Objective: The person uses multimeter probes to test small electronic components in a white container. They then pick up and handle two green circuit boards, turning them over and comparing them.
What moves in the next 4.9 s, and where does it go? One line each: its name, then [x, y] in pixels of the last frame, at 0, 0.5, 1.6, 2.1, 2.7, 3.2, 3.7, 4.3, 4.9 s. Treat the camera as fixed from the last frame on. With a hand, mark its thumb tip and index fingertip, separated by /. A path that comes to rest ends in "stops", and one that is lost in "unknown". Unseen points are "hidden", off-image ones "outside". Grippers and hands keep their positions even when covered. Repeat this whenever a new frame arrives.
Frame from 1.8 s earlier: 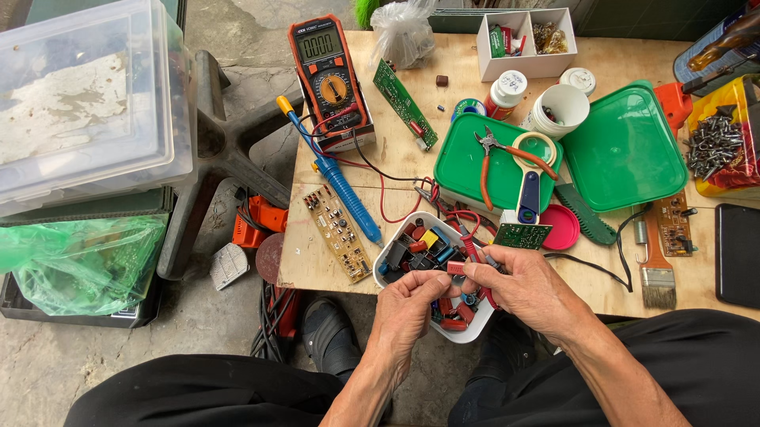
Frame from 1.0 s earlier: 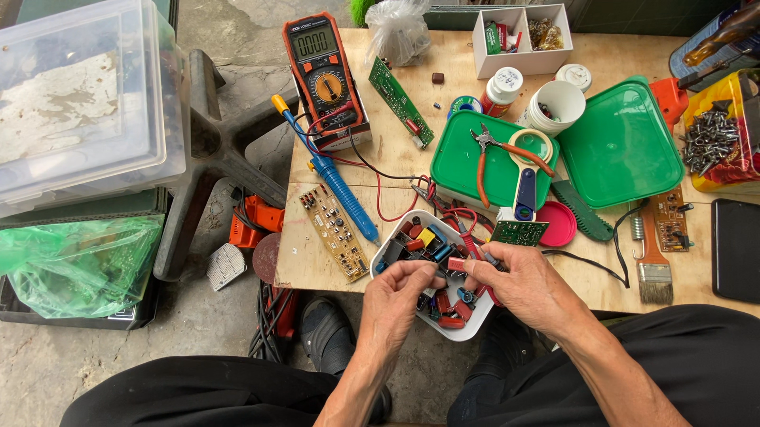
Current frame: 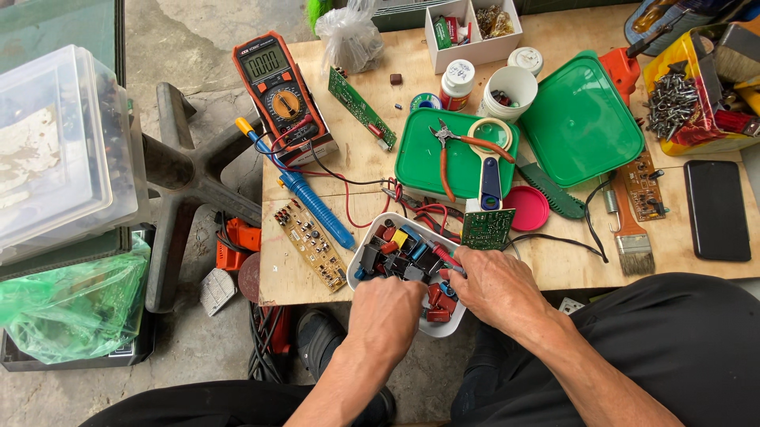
red and black multimeter probes: [449, 260] [453, 257] [455, 255] [455, 256] [457, 253] [450, 255] [435, 269] [476, 239] [468, 253]
red film capacitor: hidden hidden hidden hidden hidden [389, 276] [411, 274] hidden hidden
left hand: [404, 301]/[409, 307] [428, 284]/[425, 287] [430, 282]/[423, 278] [412, 283]/[414, 280] [430, 269]/[431, 270] [383, 275]/[384, 260] [407, 286]/[404, 276] [408, 283]/[413, 264] [452, 274]/[449, 263]
right hand: [446, 274]/[464, 274] [454, 272]/[463, 274] [454, 267]/[465, 274] [455, 269]/[465, 276] [456, 264]/[467, 274] [443, 268]/[458, 281] [412, 279]/[436, 301] [463, 249]/[463, 264] [463, 264]/[468, 278]

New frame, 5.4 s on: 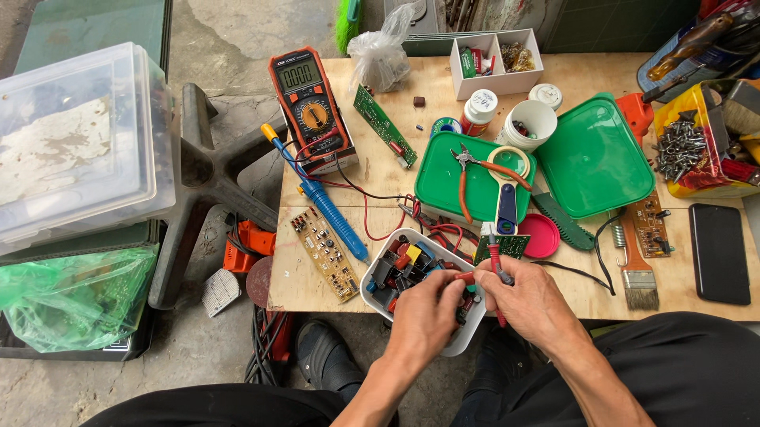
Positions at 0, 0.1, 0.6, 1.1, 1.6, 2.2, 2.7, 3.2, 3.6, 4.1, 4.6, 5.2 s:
red and black multimeter probes: [496, 268] [491, 268] [487, 263] [483, 264] [484, 265] [485, 267] [483, 269] [479, 267] [481, 268] [484, 268] [482, 266] [473, 270]
red film capacitor: [465, 278] [460, 276] [453, 272] [450, 274] [451, 275] [452, 275] hidden hidden hidden hidden hidden hidden
left hand: [461, 282]/[467, 283] [453, 276]/[466, 279] [447, 281]/[452, 260] [446, 283]/[448, 265] [446, 284]/[449, 265] [447, 284]/[451, 267] [429, 310]/[434, 316] [426, 305]/[434, 305] [426, 309]/[429, 311] [423, 303]/[426, 309] [441, 282]/[439, 291] [432, 288]/[441, 266]
right hand: [478, 272]/[473, 280] [470, 271]/[466, 280] [463, 264]/[471, 287] [460, 267]/[463, 284] [460, 267]/[462, 283] [459, 268]/[472, 298] [470, 280]/[484, 295] [471, 279]/[482, 291] [472, 279]/[482, 293] [475, 277]/[486, 294] [458, 269]/[450, 277] [447, 273]/[454, 296]

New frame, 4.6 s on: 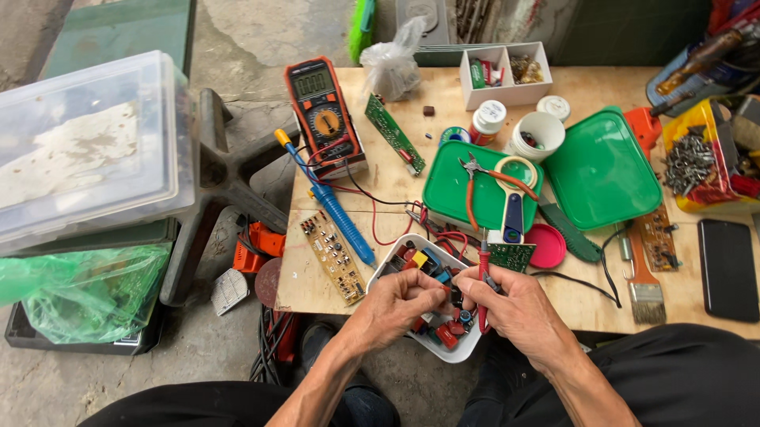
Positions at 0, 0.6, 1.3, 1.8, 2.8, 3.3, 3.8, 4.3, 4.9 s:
red and black multimeter probes: [484, 275] [475, 279] [465, 283] [471, 283] [478, 277] stops
left hand: [443, 290]/[441, 299] [434, 296]/[444, 274] [435, 296]/[441, 276] [449, 304]/[436, 271] [437, 294]/[438, 296] stops
right hand: [461, 278]/[452, 285] [450, 281]/[456, 304] [444, 288]/[437, 276] [453, 286]/[446, 286] [460, 279]/[454, 283] stops

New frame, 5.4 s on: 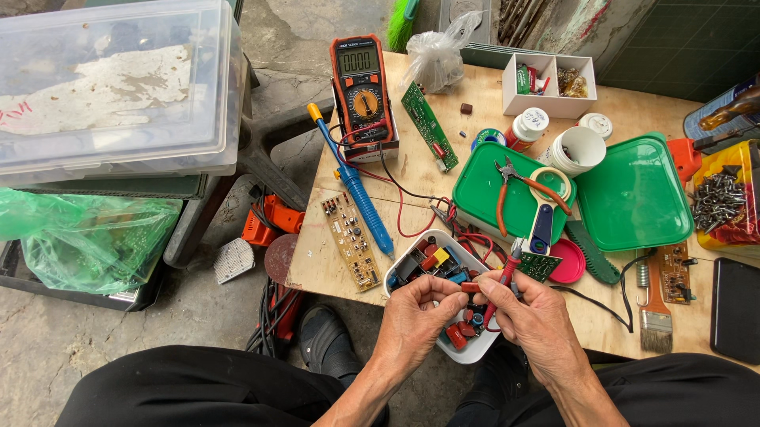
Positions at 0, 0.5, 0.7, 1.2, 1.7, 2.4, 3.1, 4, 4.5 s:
red and black multimeter probes: [506, 281] [505, 280] [505, 281] [464, 315] [468, 312] [466, 312] stops
red film capacitor: [470, 287] [469, 285] [471, 284] [448, 268] [451, 271] [449, 270] [454, 276] stops
left hand: [465, 296]/[462, 296] [463, 293]/[467, 292] [460, 290]/[467, 292] [439, 274]/[443, 278] [438, 277]/[447, 283] [441, 280]/[443, 277] [446, 283]/[447, 282] stops
right hand: [485, 281]/[478, 284] [485, 280]/[480, 283] [486, 278]/[480, 281] [456, 330]/[453, 302] [459, 324]/[455, 303] [456, 318]/[456, 292] [468, 297]/[460, 291] [466, 292]/[462, 309] [468, 293]/[466, 308]

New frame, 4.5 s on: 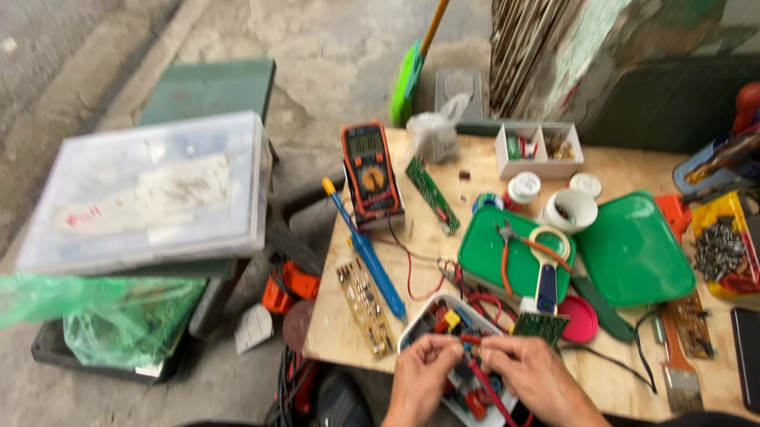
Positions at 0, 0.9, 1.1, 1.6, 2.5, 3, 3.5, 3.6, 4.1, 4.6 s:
red and black multimeter probes: [483, 381] [472, 365] [473, 366] [473, 365] [477, 369] [489, 379] [517, 375] [519, 376] [520, 378] [525, 382]
left hand: [460, 349]/[459, 345] [459, 346]/[455, 342] [460, 346]/[457, 343] [458, 347]/[455, 343] [461, 346]/[459, 343] [461, 352]/[461, 352] [442, 370]/[440, 377] [440, 367]/[428, 348] [479, 387]/[447, 342] [497, 417]/[488, 375]
right hand: [481, 354]/[481, 371] [480, 348]/[472, 361] [482, 348]/[471, 361] [484, 348]/[472, 358] [480, 351]/[472, 359] [485, 361]/[482, 375] [501, 378]/[509, 403] [506, 380]/[522, 406] [501, 376]/[515, 401] [506, 375]/[514, 399]

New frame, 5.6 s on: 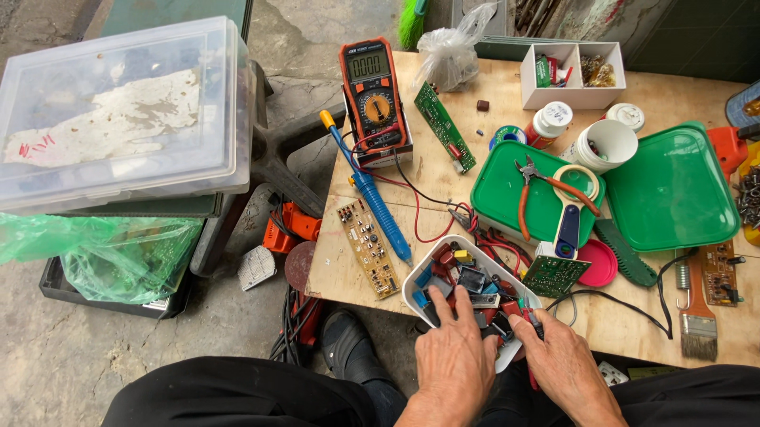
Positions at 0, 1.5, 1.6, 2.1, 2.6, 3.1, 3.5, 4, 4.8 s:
red and black multimeter probes: [531, 320] [532, 318] [532, 315] [519, 304] [501, 294] [504, 302] [490, 305] [474, 323] [474, 323]
red film capacitor: hidden hidden hidden [469, 294] [461, 279] [453, 266] [450, 264] [458, 270] [442, 272]
left hand: [498, 339]/[457, 288] [482, 325]/[469, 278] [483, 301]/[470, 276] [432, 230]/[490, 236] [488, 296]/[492, 271] [447, 266]/[445, 260] [446, 271]/[447, 253] [454, 277]/[458, 260] [432, 270]/[427, 263]
right hand: [515, 318]/[526, 344] [515, 316]/[526, 342] [515, 313]/[527, 340] [477, 315]/[492, 288] [491, 308]/[482, 273] [484, 304]/[480, 279] [478, 311]/[479, 288] [477, 278]/[474, 266] [680, 275]/[685, 245]

